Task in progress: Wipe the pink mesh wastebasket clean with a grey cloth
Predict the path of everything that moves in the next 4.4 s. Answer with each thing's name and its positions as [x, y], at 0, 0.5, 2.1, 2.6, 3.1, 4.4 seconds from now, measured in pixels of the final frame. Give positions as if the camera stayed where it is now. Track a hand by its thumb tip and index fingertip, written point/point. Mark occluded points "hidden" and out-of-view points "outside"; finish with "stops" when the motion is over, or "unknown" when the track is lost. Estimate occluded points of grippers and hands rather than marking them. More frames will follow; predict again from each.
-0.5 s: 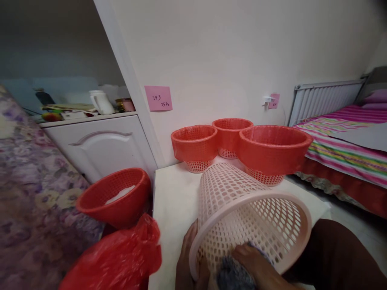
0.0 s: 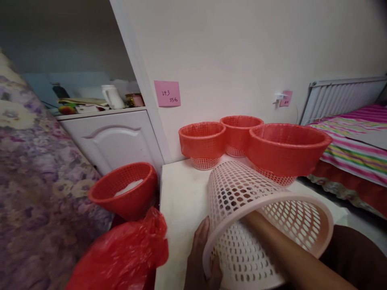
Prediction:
pink mesh wastebasket: [261, 224] [267, 226] [261, 225] [267, 219] [264, 220] [270, 218]
grey cloth: [237, 233] [231, 207] outside [243, 250] [236, 221] hidden
left hand: [214, 253]/[206, 224] [227, 260]/[213, 230] [232, 272]/[231, 263] [245, 276]/[228, 253] [242, 275]/[226, 254] [243, 270]/[231, 252]

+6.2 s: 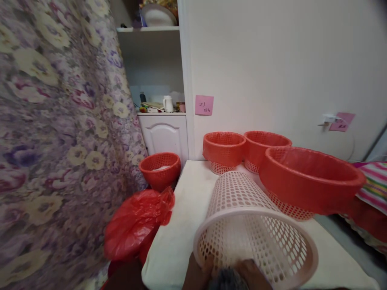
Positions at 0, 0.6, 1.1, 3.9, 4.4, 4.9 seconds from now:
pink mesh wastebasket: [251, 232] [256, 230] [255, 233] hidden hidden [262, 238]
grey cloth: [227, 280] [229, 254] [230, 237] [234, 237] [238, 244] hidden
left hand: [211, 253]/[209, 241] [219, 256]/[213, 237] [216, 256]/[212, 239] unknown

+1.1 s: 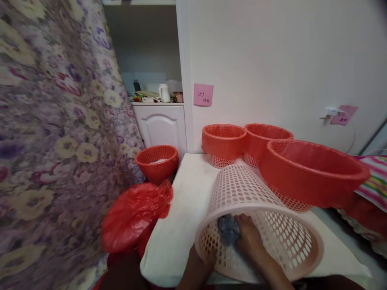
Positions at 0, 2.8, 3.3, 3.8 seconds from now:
pink mesh wastebasket: [254, 226] hidden hidden [261, 230]
grey cloth: [229, 229] [233, 229] [238, 236] hidden
right hand: [244, 246]/[231, 227] [244, 236]/[233, 218] [248, 237]/[236, 218] unknown

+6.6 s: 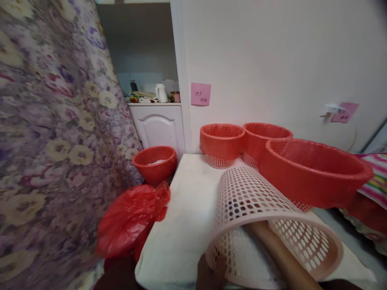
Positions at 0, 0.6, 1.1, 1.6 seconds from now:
grey cloth: [235, 211] [247, 273] hidden hidden
left hand: [224, 252]/[223, 251] [225, 252]/[225, 249] [210, 251]/[213, 218] [214, 252]/[216, 216]
right hand: [243, 215]/[238, 203] [262, 289]/[246, 263] unknown

